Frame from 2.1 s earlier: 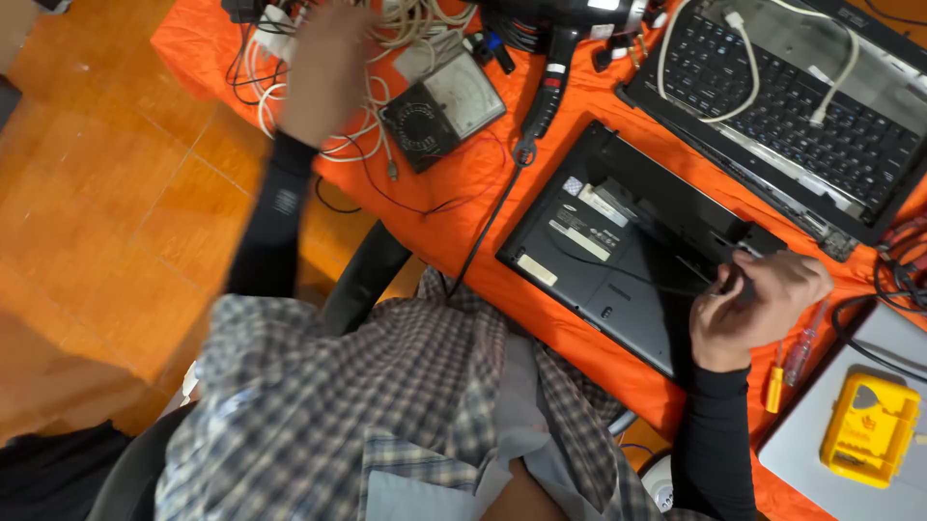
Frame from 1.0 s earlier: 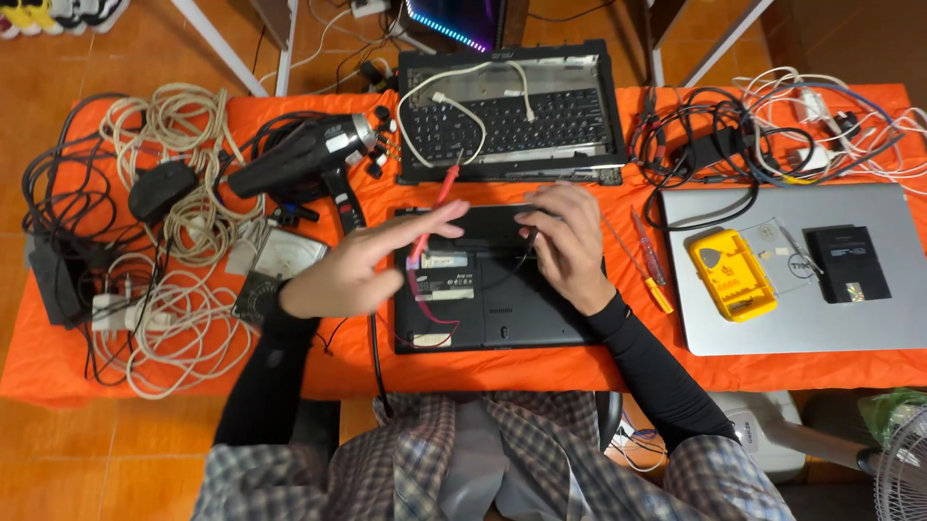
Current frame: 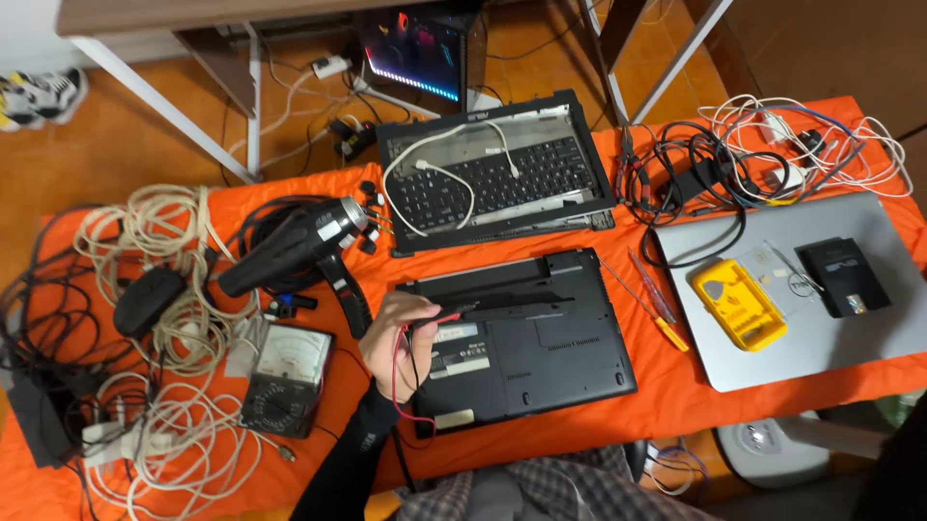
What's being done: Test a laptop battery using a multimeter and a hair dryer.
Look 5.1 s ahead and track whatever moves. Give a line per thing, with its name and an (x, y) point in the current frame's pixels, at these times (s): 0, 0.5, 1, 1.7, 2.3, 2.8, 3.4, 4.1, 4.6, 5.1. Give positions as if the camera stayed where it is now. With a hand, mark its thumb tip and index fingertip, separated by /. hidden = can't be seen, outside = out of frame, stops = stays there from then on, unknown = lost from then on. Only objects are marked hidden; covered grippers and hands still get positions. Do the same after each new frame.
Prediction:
red multimeter probe: (435, 320) (430, 325) (428, 328) (429, 328) (430, 319) (449, 271) (435, 281) (460, 292) (506, 328) (176, 360)
black multimeter probe: (442, 314) (431, 319) (429, 322) (431, 320) (432, 311) (461, 267) (534, 289) (611, 270) (535, 327) (624, 428)
left hand: (434, 317)/(429, 307) (434, 318)/(428, 308) (433, 322)/(430, 310) (434, 321)/(430, 310) (437, 312)/(434, 299) (458, 265)/(456, 254) (432, 280)/(436, 276) (466, 297)/(468, 283) (510, 337)/(509, 321) (198, 371)/(199, 363)

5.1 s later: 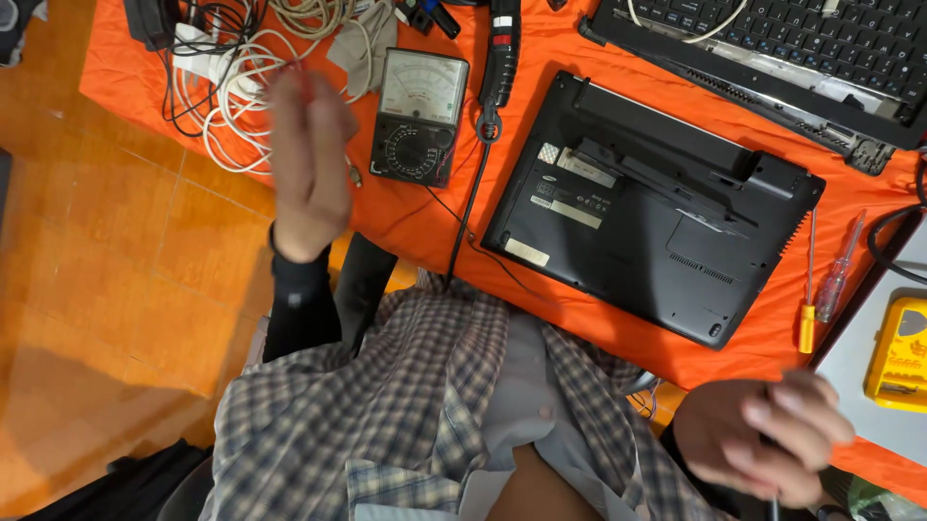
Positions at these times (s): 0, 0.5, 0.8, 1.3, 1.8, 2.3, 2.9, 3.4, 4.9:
red multimeter probe: (303, 84) (386, 59) (375, 51) (26, 106) (49, 338) (536, 390) (623, 246) (692, 256) (779, 243)
black multimeter probe: (771, 463) (780, 477) (750, 441) (794, 393) (912, 262) (869, 110) (674, 189) (673, 212) (628, 186)
analog multimeter: (419, 117) (413, 111) (402, 106) (379, 173) stops
black laptop battery: (663, 188) (663, 188) (663, 188) (663, 188) (663, 188) (663, 188) (663, 188) (663, 188) (661, 215)
left hand: (326, 115)/(326, 101) (451, 120)/(389, 81) (433, 120)/(379, 69) (36, 143)/(98, 132) (135, 333)/(199, 301) (529, 407)/(542, 388) (640, 270)/(663, 246) (549, 354)/(588, 322) (640, 203)/(657, 190)
right hand: (719, 463)/(712, 425) (775, 519)/(772, 474) (744, 408)/(741, 380) (764, 390)/(824, 352) (901, 274)/(882, 248) (873, 122)/(831, 101) (636, 271)/(631, 218) (660, 238)/(677, 230) (761, 235)/(738, 235)

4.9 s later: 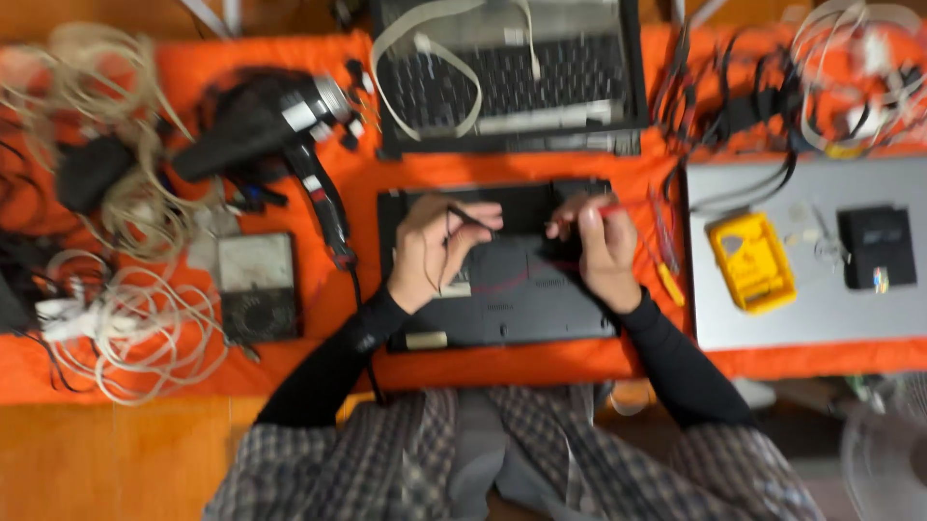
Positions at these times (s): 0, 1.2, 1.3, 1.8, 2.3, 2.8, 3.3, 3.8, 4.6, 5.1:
red multimeter probe: (603, 211) (564, 237) (564, 236) (571, 226) (570, 216) stops
black multimeter probe: (469, 219) (483, 235) (488, 240) (495, 237) (494, 230) stops
black laptop battery: (521, 227) (509, 243) (510, 241) (513, 228) stops
left hand: (485, 226)/(490, 212) (490, 242)/(498, 229) (501, 248)/(502, 231) (502, 241)/(510, 225) (510, 240)/(519, 218) stops
right hand: (587, 211)/(576, 218) (531, 240)/(531, 242) (529, 238)/(531, 243) (538, 229)/(538, 228) (537, 222)/(536, 223) stops

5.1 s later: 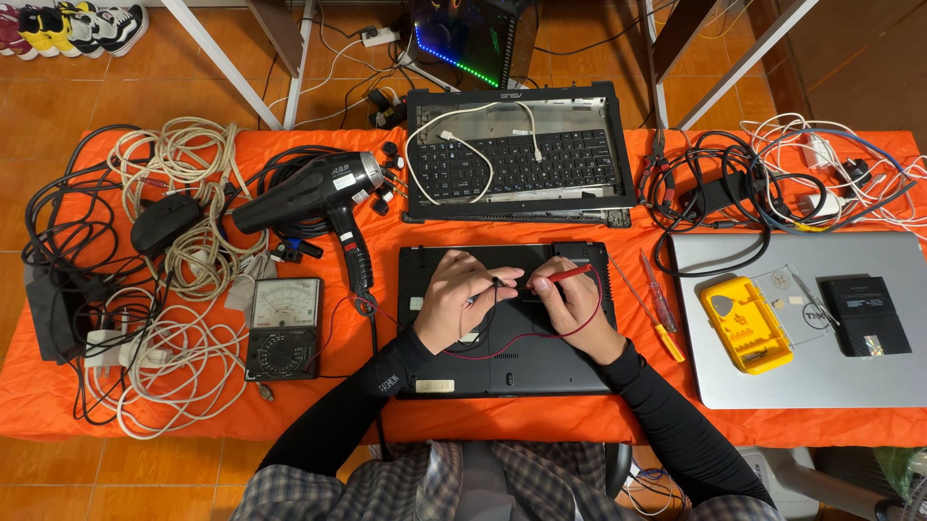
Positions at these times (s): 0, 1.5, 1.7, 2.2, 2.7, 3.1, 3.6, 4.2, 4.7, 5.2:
red multimeter probe: (563, 274) (562, 276) (562, 276) (562, 278) (560, 278) (556, 282) (556, 292) stops
black laptop battery: (520, 288) (518, 289) (518, 289) (518, 290) (518, 295) (512, 302) stops
left hand: (515, 293)/(520, 271) (512, 289)/(519, 272) (512, 290)/(520, 271) (508, 290)/(512, 277) (509, 288)/(505, 280) (497, 292)/(498, 289) (508, 296)/(502, 289) (504, 294)/(511, 284) stops
right hand: (536, 279)/(533, 282) (534, 280)/(534, 282) (535, 280)/(534, 282) (534, 281)/(534, 283) (532, 282)/(535, 282) (524, 290)/(529, 289) (524, 293)/(528, 291) stops

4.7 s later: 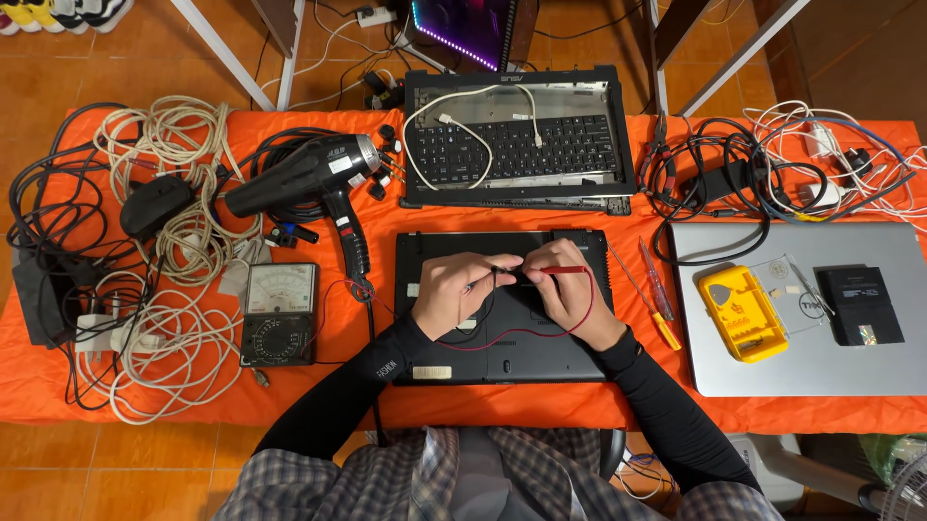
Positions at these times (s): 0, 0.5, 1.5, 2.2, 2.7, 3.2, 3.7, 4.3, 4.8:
left hand: (502, 269)/(512, 260) (506, 268)/(512, 258) (515, 279)/(515, 261) (508, 270)/(513, 255) (503, 272)/(499, 268) (511, 281)/(507, 268) (509, 287)/(509, 274) (503, 287)/(505, 274) (500, 284)/(504, 274)

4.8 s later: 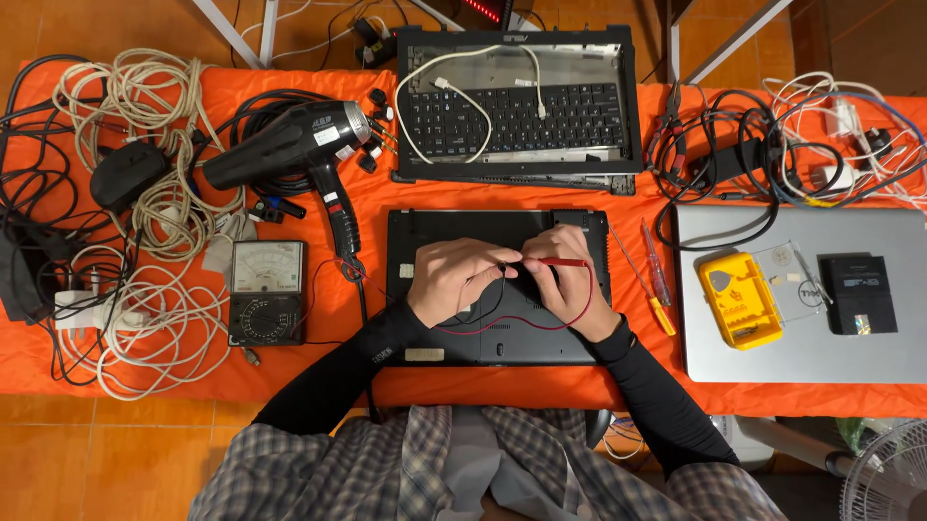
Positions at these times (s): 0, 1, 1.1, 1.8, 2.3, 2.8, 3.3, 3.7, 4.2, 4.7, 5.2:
red multimeter probe: (559, 262) (539, 266) (530, 270) (93, 192) outside (42, 204) (86, 218) stops
black multimeter probe: (505, 266) (518, 278) (513, 276) (43, 183) outside (7, 207) (64, 201) hidden hidden hidden hidden
black laptop battery: (516, 274) (485, 227) (485, 219) (475, 213) (474, 214) (472, 212) (474, 210) (477, 203) (475, 197) (475, 202) (471, 195)
left hand: (506, 265)/(512, 256) (516, 286)/(515, 259) (509, 283)/(508, 262) (66, 179)/(42, 171) outside (34, 197)/outside (82, 289)/outside (442, 191)/(403, 126) (441, 195)/(435, 193) (440, 195)/(435, 191) (432, 188)/(421, 175)
right hand: (526, 260)/(530, 259) (527, 259)/(517, 227) (522, 254)/(513, 222) (480, 238)/(495, 184) (482, 238)/(492, 190) (483, 238)/(494, 191) (487, 231)/(499, 180) (493, 228)/(504, 174) (497, 216)/(518, 164) (503, 215)/(518, 168) (511, 210)/(520, 183)

